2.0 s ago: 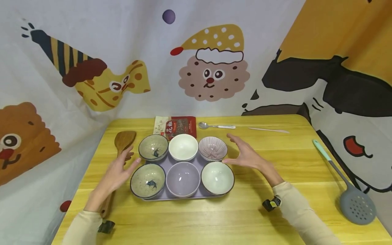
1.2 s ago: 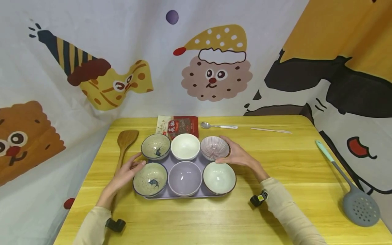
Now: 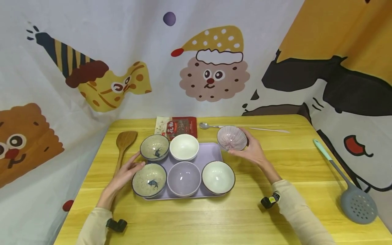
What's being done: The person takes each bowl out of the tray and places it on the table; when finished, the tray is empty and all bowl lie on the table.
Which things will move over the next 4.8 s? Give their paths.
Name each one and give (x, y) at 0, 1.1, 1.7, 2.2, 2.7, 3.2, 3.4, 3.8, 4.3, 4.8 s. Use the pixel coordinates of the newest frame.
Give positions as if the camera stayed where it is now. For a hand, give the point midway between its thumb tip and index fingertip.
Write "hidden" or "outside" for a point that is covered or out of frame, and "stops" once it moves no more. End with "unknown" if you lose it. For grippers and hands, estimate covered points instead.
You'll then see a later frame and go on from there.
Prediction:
pink striped bowl: (232, 139) (275, 136) (296, 140) (303, 141) stops
plain white bowl: (184, 148) (184, 148) (189, 147) (192, 148) stops
beige bowl with blue fish pattern: (154, 148) (154, 148) (159, 147) (163, 147) stops
left hand: (142, 157) (142, 158) (145, 157) (146, 157) (148, 156) stops
right hand: (235, 139) (279, 137) (301, 141) (309, 142) (310, 141) (313, 133) (303, 131) (272, 140) (237, 160) (222, 177)

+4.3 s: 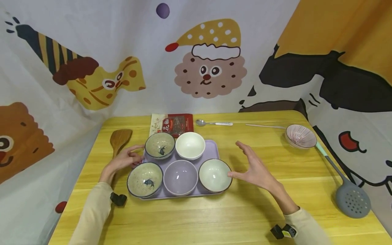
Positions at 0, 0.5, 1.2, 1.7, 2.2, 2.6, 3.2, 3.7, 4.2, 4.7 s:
white bowl with brown rim: (215, 176) (215, 176) (216, 176) (223, 170) (236, 165) (258, 163) (285, 160) (310, 165) (318, 166) (318, 163)
right hand: (234, 159) (219, 175) (219, 177) (225, 172) (239, 168) (262, 166) (288, 162) (314, 166) (323, 166) (326, 164)

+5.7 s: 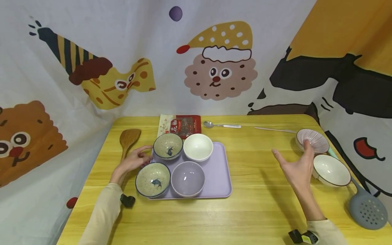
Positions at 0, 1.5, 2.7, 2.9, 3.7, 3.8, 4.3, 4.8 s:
plain white bowl: (198, 148) (198, 148) (200, 145) (203, 144) (230, 137) (234, 138) (257, 138) (276, 140)
right hand: (293, 145) (213, 146) (205, 146) (209, 145) (235, 140) (240, 140) (260, 140) (279, 142)

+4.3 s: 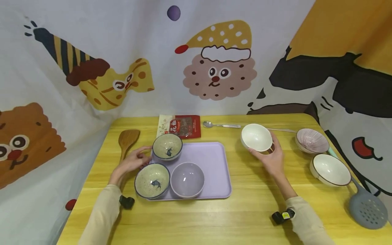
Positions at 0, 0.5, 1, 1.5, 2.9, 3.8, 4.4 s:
plain white bowl: (257, 138) (276, 140) (279, 141) stops
right hand: (260, 140) (279, 142) (283, 142) (287, 143) (215, 156) (191, 181) (192, 183)

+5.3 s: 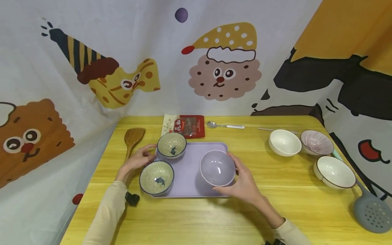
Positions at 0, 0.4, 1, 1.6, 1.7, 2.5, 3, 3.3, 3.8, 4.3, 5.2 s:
purple bowl: (217, 169) (236, 166) (268, 167) (294, 173) (298, 173) stops
right hand: (221, 171) (241, 169) (274, 170) (298, 176) (301, 176) (306, 178) (292, 162) (274, 151) (232, 141) (203, 136) (176, 143)

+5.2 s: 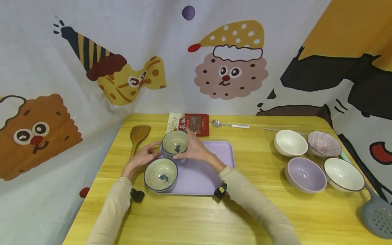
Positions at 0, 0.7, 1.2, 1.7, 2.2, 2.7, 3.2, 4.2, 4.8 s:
beige bowl with blue fish pattern: (176, 144) (179, 143) (191, 136) (209, 130) (230, 131) (247, 135) (256, 139) (258, 141) (258, 141)
right hand: (181, 141) (183, 142) (195, 137) (212, 132) (233, 134) (250, 137) (258, 140) (262, 141) (238, 135)

